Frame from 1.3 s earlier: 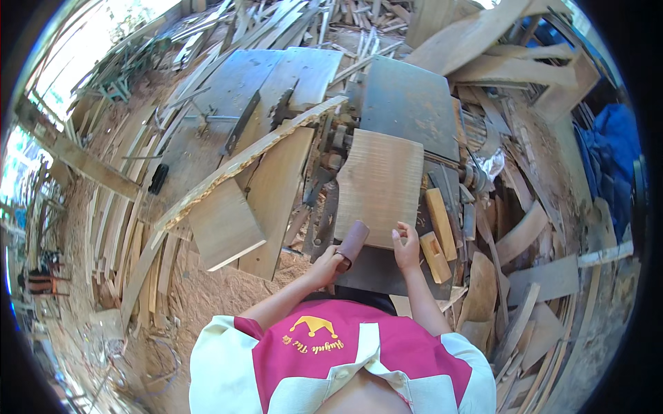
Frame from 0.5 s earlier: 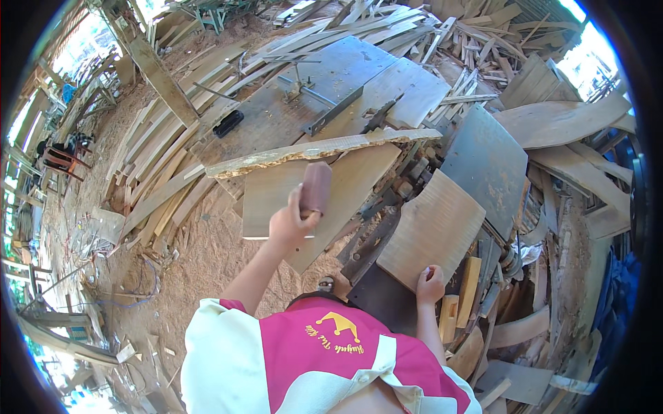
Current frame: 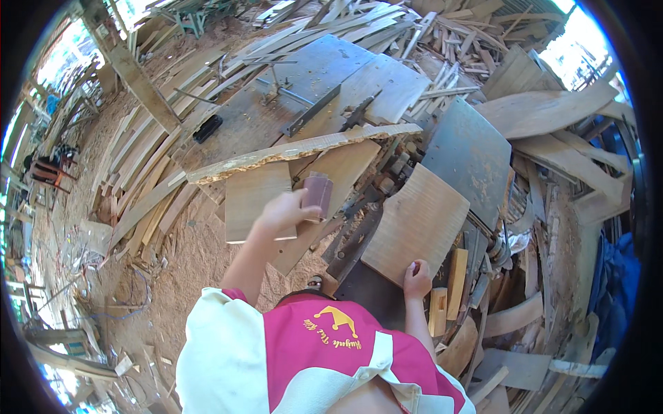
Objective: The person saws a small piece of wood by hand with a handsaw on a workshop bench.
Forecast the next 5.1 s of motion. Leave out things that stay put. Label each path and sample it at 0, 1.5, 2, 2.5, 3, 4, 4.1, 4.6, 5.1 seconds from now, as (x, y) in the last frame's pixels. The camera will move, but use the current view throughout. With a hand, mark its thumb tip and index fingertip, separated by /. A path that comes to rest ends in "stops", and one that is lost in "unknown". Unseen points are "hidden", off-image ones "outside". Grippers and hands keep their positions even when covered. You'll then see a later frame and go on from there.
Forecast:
long rough-edged wood strip: (302, 148) (364, 237) (376, 233) (376, 237) (404, 252) (399, 249) (401, 250) (429, 263) (429, 263)
narrow metal handsaw: hidden (474, 274) (474, 274) (474, 274) (473, 270) (490, 275) (493, 273) (507, 261) (506, 268)
left hand: (317, 214)/(302, 184) (323, 228)/(343, 207) (334, 231)/(351, 209) (340, 239)/(355, 211) (449, 278)/(457, 259) (457, 285)/(461, 268) (465, 279)/(468, 265) (496, 282)/(493, 283) (494, 289)/(490, 291)
right hand: (414, 263)/(416, 263) (460, 317)/(460, 315) (450, 321)/(450, 320) (459, 318)/(460, 318) (451, 302)/(455, 307) (465, 317)/(466, 316) (464, 313)/(459, 312) (462, 313)/(462, 307) (464, 319)/(465, 315)

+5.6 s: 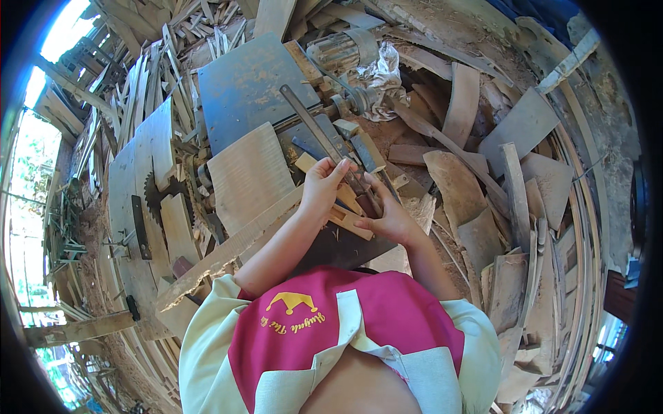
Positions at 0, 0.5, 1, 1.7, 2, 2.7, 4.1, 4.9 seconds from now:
narrow metal handsaw: (323, 141) (330, 132) (320, 129) (350, 133) (344, 145) (342, 147) (341, 149) (360, 173)
left hand: (347, 159)/(348, 165) (350, 152)/(349, 161) (342, 144)/(341, 155) (364, 166)/(355, 164) (343, 175)/(326, 159) (348, 181)/(331, 165) stops
right hand: (354, 221)/(367, 173) (356, 204)/(372, 172) (363, 200)/(359, 180) (376, 187)/(381, 189) (372, 181)/(378, 183) (361, 174)/(366, 176) (364, 175)/(367, 178) (392, 207)/(394, 208)

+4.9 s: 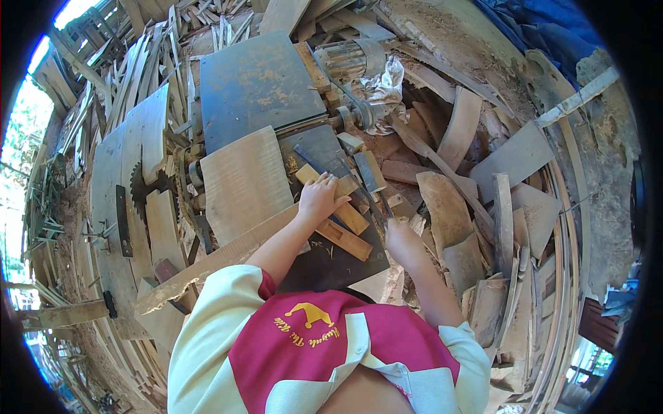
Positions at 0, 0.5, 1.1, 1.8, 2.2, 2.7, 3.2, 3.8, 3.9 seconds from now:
long rough-edged wood strip: (243, 244) (244, 242) (245, 240) (246, 233) (247, 232) (246, 231) (240, 237) (245, 232) (246, 231)
narrow metal handsaw: (366, 195) (347, 166) (368, 194) (343, 166) (338, 160) (357, 181) (353, 180) (366, 192) (365, 191)
left hand: (349, 199)/(334, 178) (348, 198)/(334, 178) (351, 198)/(337, 178) (342, 187)/(326, 170) stops
right hand: (390, 230)/(392, 230) (365, 199)/(366, 200) (391, 236)/(397, 239) (367, 201)/(369, 202) (361, 191)/(362, 191) (379, 217)/(382, 218) (378, 215)/(381, 215) (390, 238)/(393, 239) (386, 231)/(390, 232)

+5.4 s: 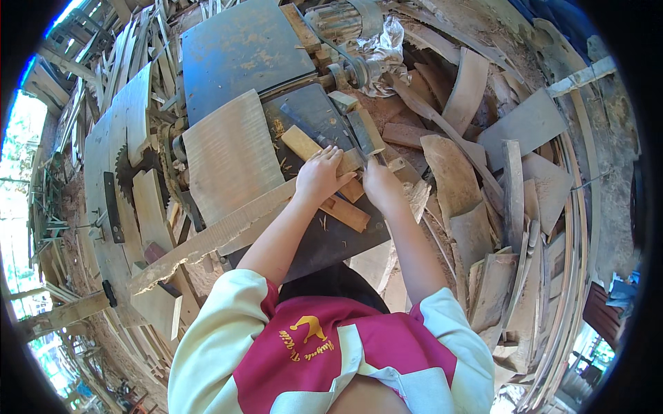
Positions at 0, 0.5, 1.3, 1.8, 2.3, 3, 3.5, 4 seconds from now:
narrow metal handsaw: (352, 137) (371, 178) (376, 179) (359, 154) (363, 154) (353, 139) stops
right hand: (368, 171)/(371, 172) (393, 221)/(397, 222) (399, 233)/(405, 233) (382, 200)/(386, 201) (382, 192)/(387, 194) (371, 181)/(377, 183) stops

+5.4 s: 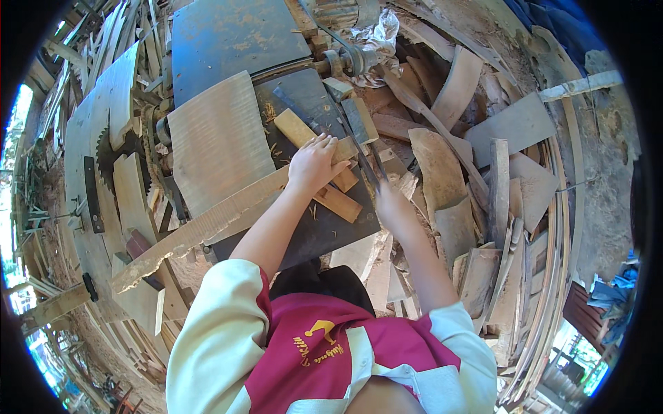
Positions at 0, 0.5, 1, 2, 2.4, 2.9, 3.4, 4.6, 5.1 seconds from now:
narrow metal handsaw: (360, 153) (357, 129) (360, 134) (372, 174) (356, 132) (354, 120) (368, 163) (365, 131) (350, 125)
left hand: (350, 163)/(336, 138) (353, 161)/(340, 135) (353, 162)/(340, 135) (349, 162)/(336, 137) (350, 162)/(337, 137) (354, 161)/(340, 135) (349, 161)/(336, 135) (366, 175)/(357, 147) (350, 168)/(338, 141)
right hand: (381, 195)/(384, 193) (375, 173)/(378, 173) (375, 173)/(378, 174) (396, 230)/(400, 229) (375, 173)/(377, 171) (374, 166)/(377, 166) (390, 212)/(395, 211) (383, 177)/(387, 178) (367, 170)/(371, 171)

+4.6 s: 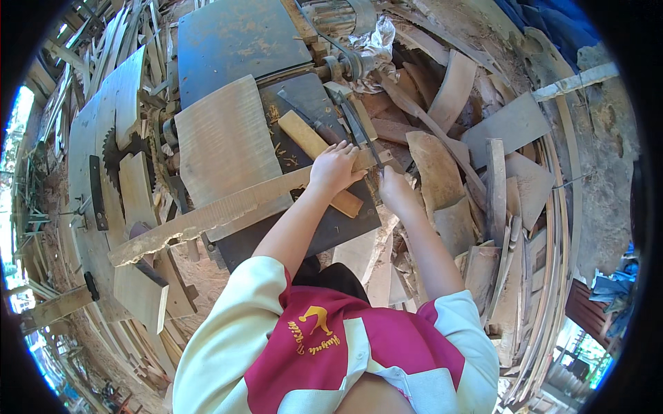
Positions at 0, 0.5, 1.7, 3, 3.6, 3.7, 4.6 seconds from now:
long rough-edged wood strip: (240, 203) (234, 210) (231, 209) (229, 211) (232, 207) (229, 208) (245, 289)
narrow metal handsaw: (360, 131) (346, 126) (344, 125) (371, 173) (360, 158) stops
left hand: (363, 173)/(354, 147) (348, 167)/(335, 142) (344, 162)/(331, 137) (343, 163)/(329, 137) (342, 159)/(329, 133) (338, 153)/(325, 129) unknown
right hand: (379, 175)/(384, 176) (364, 168)/(367, 170) (365, 167)/(367, 168) (394, 223)/(398, 225) (378, 205)/(382, 205) (381, 202)/(385, 202) (378, 196)/(382, 197)

